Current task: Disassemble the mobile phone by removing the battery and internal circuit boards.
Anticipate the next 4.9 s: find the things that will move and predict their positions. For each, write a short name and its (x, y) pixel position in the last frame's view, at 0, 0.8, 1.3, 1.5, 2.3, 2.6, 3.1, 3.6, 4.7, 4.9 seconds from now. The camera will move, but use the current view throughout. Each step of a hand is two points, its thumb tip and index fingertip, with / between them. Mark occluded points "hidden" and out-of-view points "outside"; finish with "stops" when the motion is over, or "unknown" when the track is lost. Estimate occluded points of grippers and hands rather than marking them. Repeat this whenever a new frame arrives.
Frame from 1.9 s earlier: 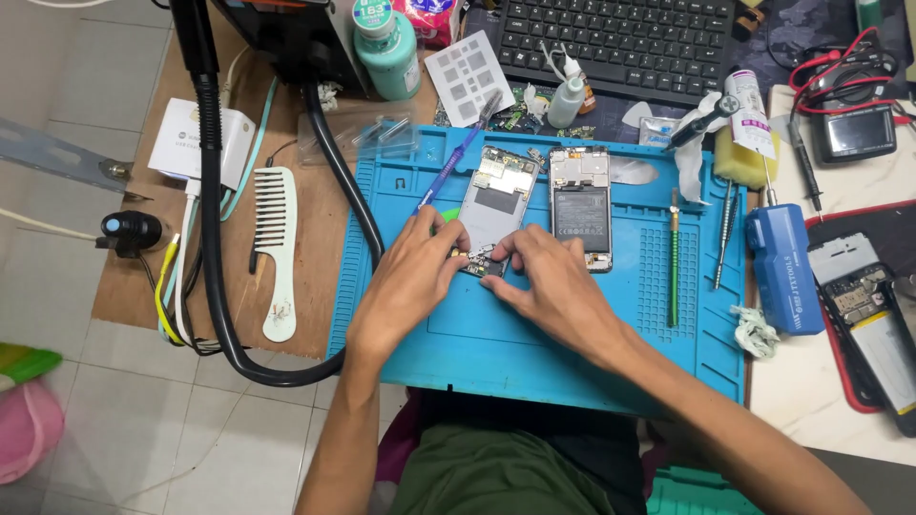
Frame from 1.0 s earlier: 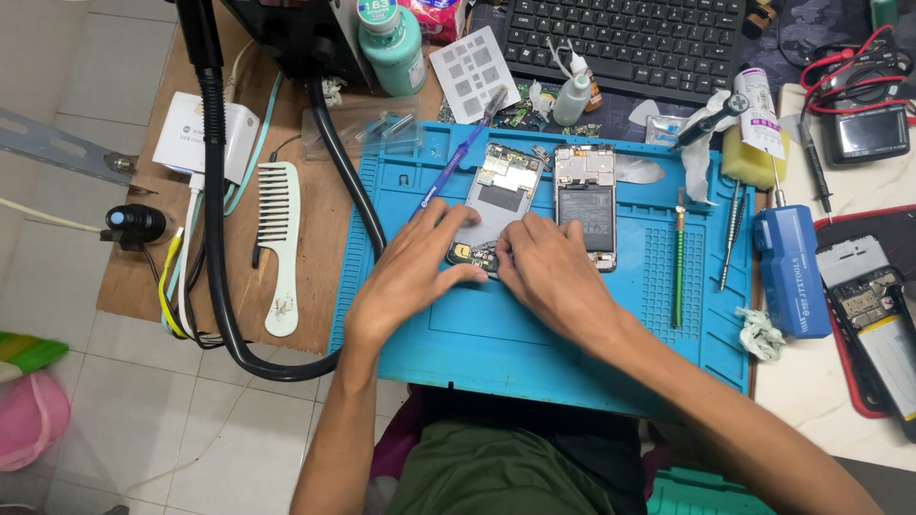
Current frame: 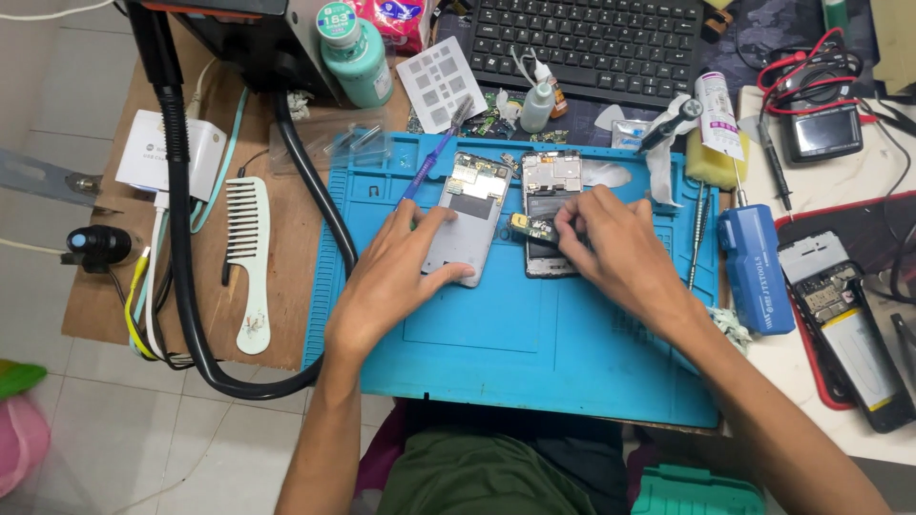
small circuit board: (540, 227) (559, 218) (556, 223) (544, 215) (491, 180) (471, 180) (467, 179) (464, 178) (477, 189) hidden
black speaker module: (531, 230) (553, 222) (551, 228) (548, 227) (481, 195) (465, 202) (451, 206) (459, 204) (477, 208) (459, 212)
left hand: (465, 273)/(454, 221) (541, 221)/(546, 203) (538, 226)/(545, 210) (534, 229)/(542, 208) (489, 167)/(503, 159) (456, 174)/(472, 173) (436, 177)/(458, 169) (447, 174)/(470, 163) (482, 177)/(488, 158) (482, 187)/(483, 169)
right hand: (561, 228)/(568, 227) (574, 223)/(575, 220) (566, 212)/(557, 203) (571, 209)/(567, 199) (485, 199)/(502, 187) (463, 188)/(473, 194) (479, 199)/(485, 208) (480, 193)/(469, 180) (483, 183)/(468, 190) (490, 188)/(464, 195)

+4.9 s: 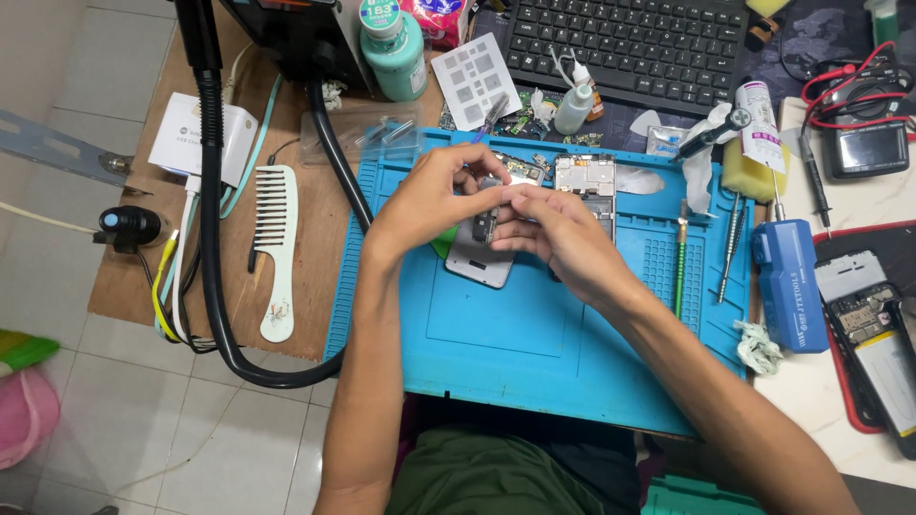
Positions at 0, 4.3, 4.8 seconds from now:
black speaker module: (484, 222) (455, 221) (455, 221)
right hand: (516, 198)/(488, 204) (639, 206)/(645, 162) (626, 210)/(636, 168)

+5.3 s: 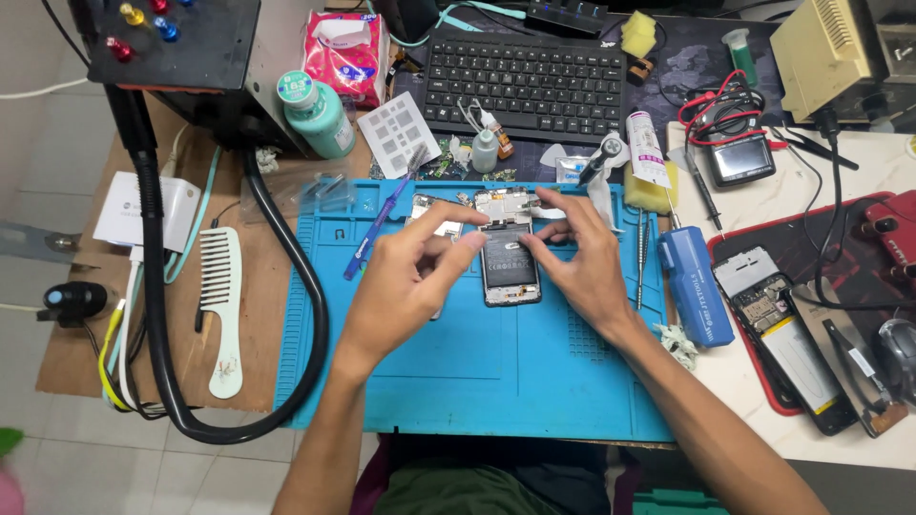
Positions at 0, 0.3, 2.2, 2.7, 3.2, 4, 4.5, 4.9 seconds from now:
small circuit board: (547, 213) (532, 215) (543, 243) (515, 264) stops
opened phone body with battery: (507, 248) (507, 248) (507, 248) (507, 248) (507, 248) (508, 226) stops
left hand: (479, 239)/(490, 229) (511, 231)/(516, 216) (223, 166)/(240, 160) unknown
right hand: (526, 236)/(537, 190) (526, 237)/(535, 188) (546, 242)/(545, 233) (537, 266)/(527, 256) (531, 279)/(529, 254) (538, 287)/(537, 279) (539, 278)/(538, 274) (534, 277)/(533, 264)

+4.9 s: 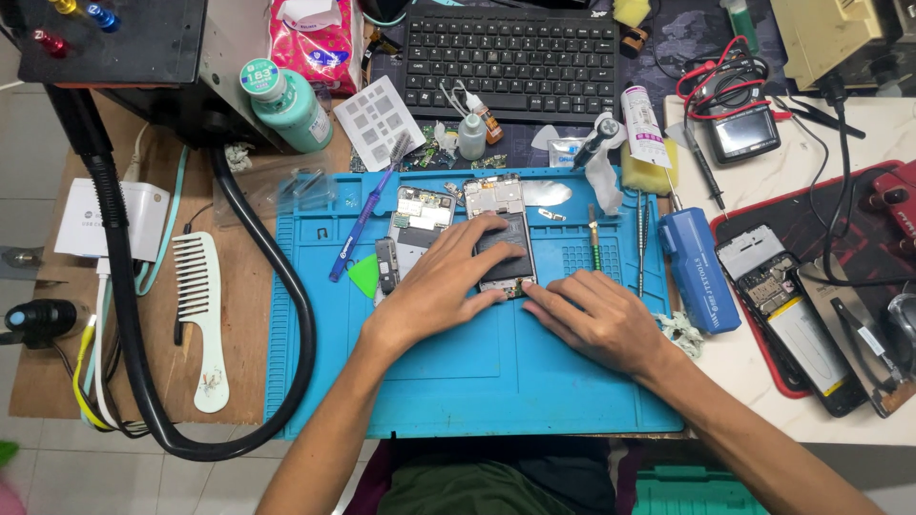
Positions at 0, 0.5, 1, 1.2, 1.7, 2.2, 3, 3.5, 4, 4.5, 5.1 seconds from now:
small circuit board: (511, 288) (518, 290) (525, 273) (526, 275) (518, 276) (521, 273) (516, 272) stops
left hand: (503, 297)/(519, 258) (511, 268)/(514, 235) (517, 262)/(526, 235) (515, 286)/(524, 259) (449, 254)/(478, 244) (508, 292)/(512, 278) (494, 285)/(507, 278) stops
right hand: (532, 303)/(530, 289) (525, 299)/(523, 270) (533, 285)/(530, 253) (539, 290)/(534, 264) (544, 289)/(541, 267) (537, 304)/(530, 286) (536, 301)/(533, 286) (532, 304)/(530, 276) (525, 305)/(527, 275) stops

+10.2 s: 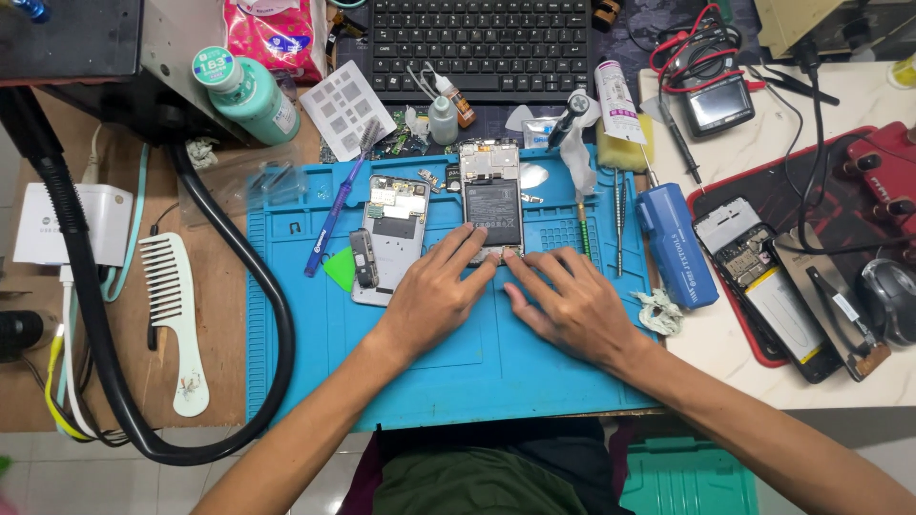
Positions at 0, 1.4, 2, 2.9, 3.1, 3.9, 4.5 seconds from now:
black speaker module: (364, 257) (367, 253) (350, 261) (482, 257) (487, 255) (486, 252) (497, 252)
left hand: (488, 275)/(494, 262) (378, 266)/(364, 231) (365, 268)/(348, 226) (470, 258)/(497, 219) (497, 253)/(524, 207) (460, 225)/(473, 209) (481, 258)/(506, 227)
right hand: (512, 284)/(509, 259) (475, 268)/(464, 252) (485, 267)/(473, 254) (518, 270)/(500, 253) (524, 264)/(508, 253) (521, 262)/(508, 252) (515, 269)/(507, 236)

